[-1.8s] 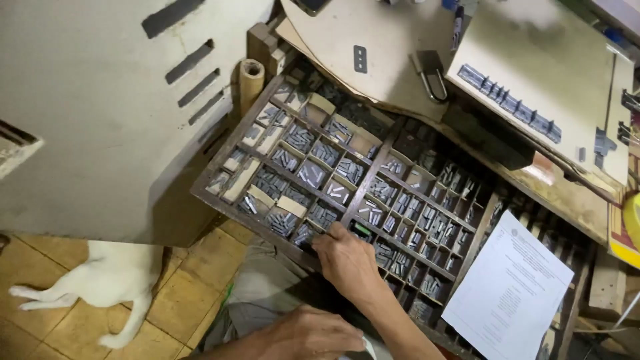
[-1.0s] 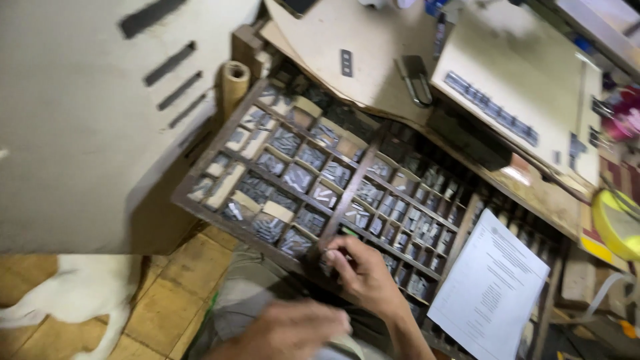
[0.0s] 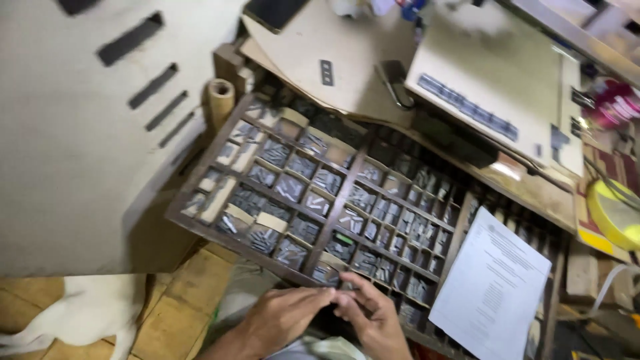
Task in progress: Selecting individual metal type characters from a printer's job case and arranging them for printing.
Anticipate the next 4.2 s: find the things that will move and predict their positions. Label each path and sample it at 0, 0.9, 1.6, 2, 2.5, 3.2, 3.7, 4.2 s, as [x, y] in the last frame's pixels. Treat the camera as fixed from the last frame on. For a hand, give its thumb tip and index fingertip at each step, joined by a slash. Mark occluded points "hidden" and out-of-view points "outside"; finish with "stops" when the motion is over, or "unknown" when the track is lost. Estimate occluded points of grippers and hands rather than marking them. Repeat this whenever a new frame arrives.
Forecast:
short row of metal type: hidden hidden [338, 255] [345, 273] [345, 273] [292, 297] [254, 314] [298, 284]
left hand: [315, 302]/[331, 294] [298, 287]/[308, 267] [345, 263]/[345, 243] [349, 280]/[355, 257] [347, 278]/[354, 254] [289, 310]/[304, 293] [280, 306]/[289, 297] [302, 293]/[305, 269]
right hand: [341, 298]/[340, 275] [350, 150]/[350, 162] [369, 258]/[363, 247] [353, 269]/[346, 261] [362, 268]/[348, 255] [314, 260]/[312, 259] [265, 229]/[268, 241] [341, 282]/[336, 266]

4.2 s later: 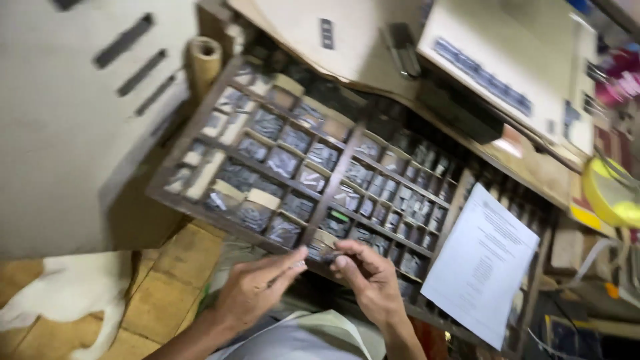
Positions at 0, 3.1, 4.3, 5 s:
short row of metal type: [297, 265] hidden [351, 243] [354, 246]
right hand: [341, 261]/[336, 245] [396, 256]/[399, 245] [390, 254]/[395, 245] [390, 256]/[396, 244]

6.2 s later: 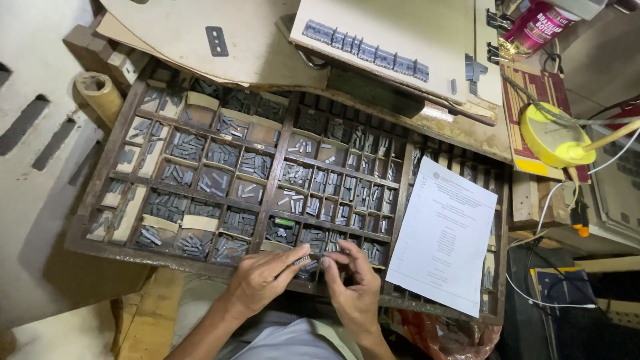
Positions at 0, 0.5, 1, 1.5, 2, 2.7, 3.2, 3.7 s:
short row of metal type: [302, 261] [302, 264] [285, 269] [180, 294] [180, 277] [249, 278] hidden hidden
left hand: [305, 263]/[306, 244] [303, 272]/[307, 249] [288, 272]/[294, 249] [208, 281]/[219, 270] [201, 267]/[210, 262] [256, 287]/[253, 247] [238, 279]/[245, 268] [244, 282]/[255, 275]
right hand: [326, 263]/[337, 240] [317, 268]/[322, 241] [306, 259]/[310, 245] [221, 174]/[220, 182] [224, 178]/[214, 176] [255, 265]/[253, 262] [315, 154]/[312, 155] [305, 147]/[305, 140]

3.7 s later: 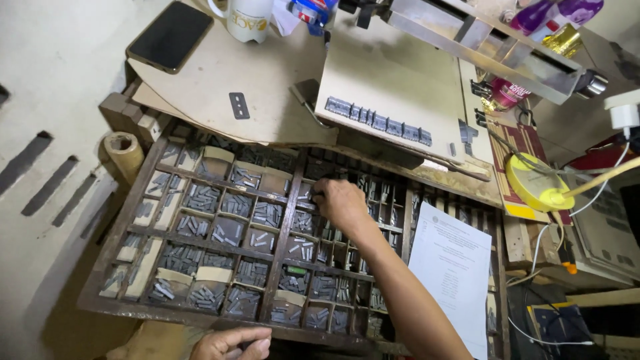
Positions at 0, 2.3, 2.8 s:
right hand: [316, 198]/[316, 191] [294, 335]/[280, 307] [346, 331]/[337, 326]

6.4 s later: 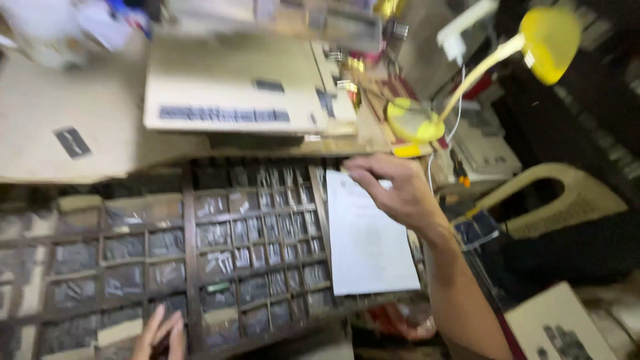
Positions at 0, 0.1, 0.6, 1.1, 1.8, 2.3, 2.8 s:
left hand: [181, 325]/[165, 306] [188, 329]/[168, 305] [175, 333]/[174, 329] [137, 339]/[132, 337] stops
right hand: [352, 173]/[345, 169] [369, 238]/[364, 236] [378, 314]/[363, 290] [316, 327]/[313, 316] [305, 314]/[302, 308] [304, 319]/[301, 310] [285, 315]/[284, 308]

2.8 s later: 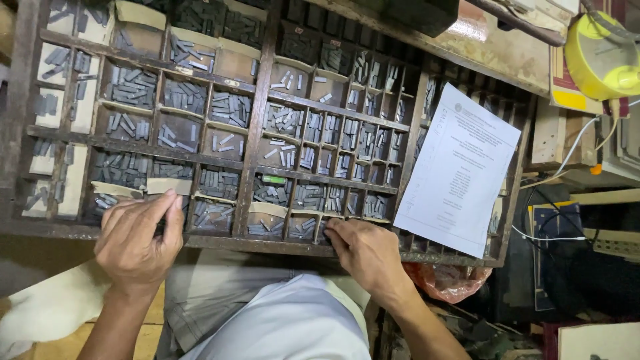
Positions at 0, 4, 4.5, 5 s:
right hand: [327, 233]/[328, 225] outside outside outside

